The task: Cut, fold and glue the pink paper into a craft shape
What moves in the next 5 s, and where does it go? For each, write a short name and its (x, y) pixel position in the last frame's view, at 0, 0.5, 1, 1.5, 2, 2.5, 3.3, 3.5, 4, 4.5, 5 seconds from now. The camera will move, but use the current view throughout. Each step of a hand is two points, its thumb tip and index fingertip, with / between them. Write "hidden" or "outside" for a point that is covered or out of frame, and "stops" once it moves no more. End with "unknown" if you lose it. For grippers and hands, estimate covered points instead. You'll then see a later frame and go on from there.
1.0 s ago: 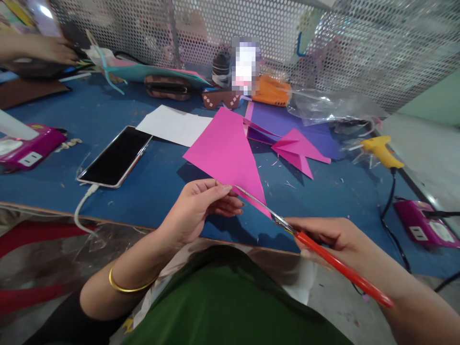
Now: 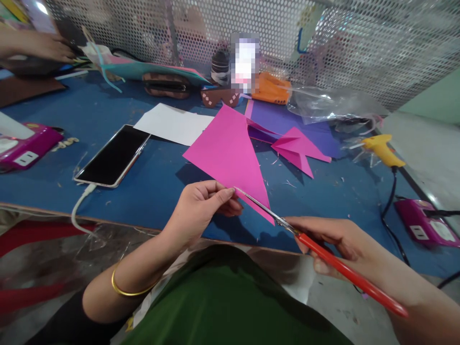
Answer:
scissors with red and yellow handles: (302, 238) (294, 235) (294, 235) (296, 236) (292, 235) stops
right hand: (302, 260)/(274, 224) (286, 247)/(266, 223) (285, 245)/(265, 223) (293, 254)/(267, 222) (282, 244)/(262, 227) (284, 244)/(267, 224) (284, 244)/(276, 243) (282, 243)/(268, 237) (287, 245)/(268, 230) (285, 253)/(268, 237) (277, 250)/(259, 228)

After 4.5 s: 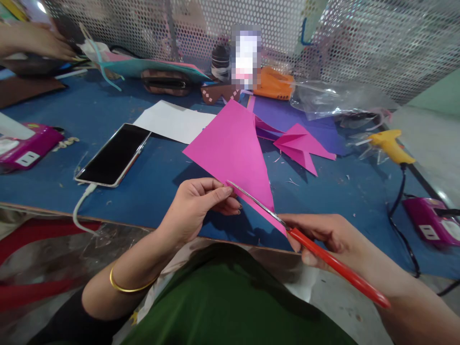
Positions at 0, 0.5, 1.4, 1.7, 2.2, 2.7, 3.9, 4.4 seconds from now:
right hand: (288, 255)/(270, 238) (280, 251)/(261, 228) (289, 261)/(282, 234) (281, 253)/(282, 233) (278, 249)/(280, 234) (283, 249)/(280, 229) (279, 245)/(275, 212) (286, 253)/(275, 204)

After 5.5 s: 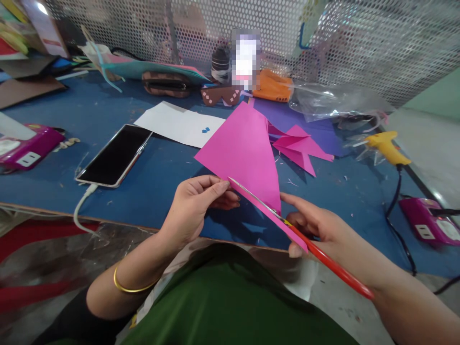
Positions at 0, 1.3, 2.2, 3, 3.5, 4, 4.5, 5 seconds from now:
scissors with red and yellow handles: (293, 228) (291, 228) (294, 231) (289, 225) (287, 219) (291, 227) stops
large pink paper sheet: (242, 154) (245, 154) (249, 156) (247, 154) (252, 153) stops
right hand: (279, 243)/(270, 194) (278, 246)/(269, 188) (285, 265)/(279, 187) (277, 242)/(276, 190) (283, 232)/(290, 202) (279, 248)/(262, 211) (280, 251)/(263, 216) (279, 235)/(257, 216)

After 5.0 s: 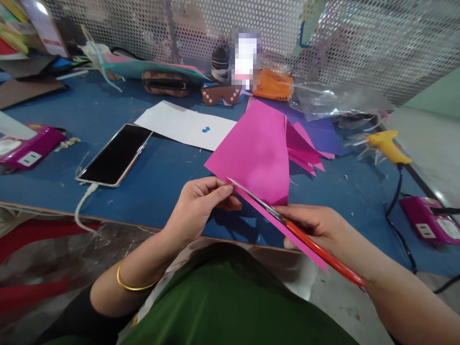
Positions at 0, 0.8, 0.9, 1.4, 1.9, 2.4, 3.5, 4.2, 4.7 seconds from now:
large pink paper sheet: (255, 153) (256, 154) (257, 154) (260, 155) (260, 156) (263, 155) (264, 157) (266, 157) (268, 157)
right hand: (279, 234)/(258, 215) (280, 236)/(262, 214) (280, 240)/(262, 213) (275, 235)/(257, 218) (278, 230)/(258, 215) (277, 243)/(261, 220) stops

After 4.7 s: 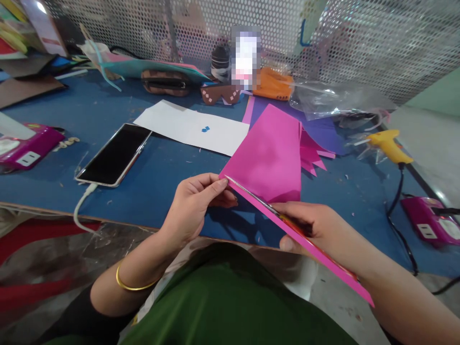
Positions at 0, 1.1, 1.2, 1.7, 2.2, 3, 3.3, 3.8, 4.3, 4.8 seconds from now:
scissors with red and yellow handles: (287, 220) (286, 220) (286, 220) (282, 217) (303, 196) (413, 206) (420, 203) (400, 191) (386, 184) (298, 176)
large pink paper sheet: (268, 156) (270, 157) (270, 157) (273, 156) (256, 167) (256, 167) (261, 167) (297, 34) outside outside
thin pink paper strip: hidden hidden hidden (294, 239) (316, 195) (235, 124) (228, 108) stops
left hand: (231, 179)/(232, 188) (231, 177)/(232, 186) (231, 178)/(232, 185) (233, 179)/(232, 188) (225, 175)/(229, 182) (231, 132)/(219, 116) (258, 141)/(260, 127) outside/(222, 5) unknown
right hand: (272, 237)/(263, 221) (267, 229)/(264, 226) (269, 233)/(264, 227) (264, 228)/(260, 222) (285, 197)/(274, 192) (345, 190)/(329, 176) (346, 187)/(328, 174) (342, 188)/(326, 175) (335, 187)/(320, 175) (289, 187)/(286, 178)

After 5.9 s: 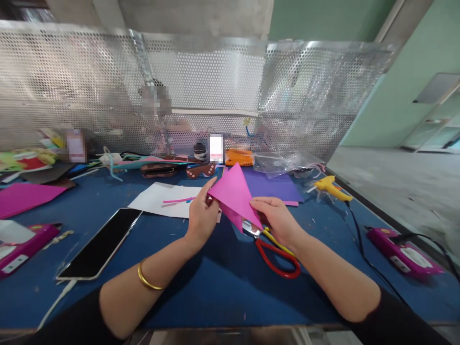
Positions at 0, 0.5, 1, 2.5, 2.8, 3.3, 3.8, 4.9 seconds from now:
folded pink paper triangle: (234, 195) (227, 222) (233, 207) (225, 202) (223, 196) (223, 188) (221, 183) (221, 183)
left hand: (220, 198)/(222, 183) (231, 205)/(232, 206) (228, 203)/(228, 205) (217, 185)/(213, 194) (213, 181)/(210, 189) (215, 187)/(214, 187) (211, 191)/(208, 195) (218, 184)/(214, 186)
right hand: (247, 201)/(248, 216) (246, 208)/(247, 199) (243, 203)/(239, 210) (242, 206)/(248, 218) (249, 195)/(245, 214) (249, 200)/(246, 205) (251, 208)/(247, 189) (247, 201)/(251, 205)

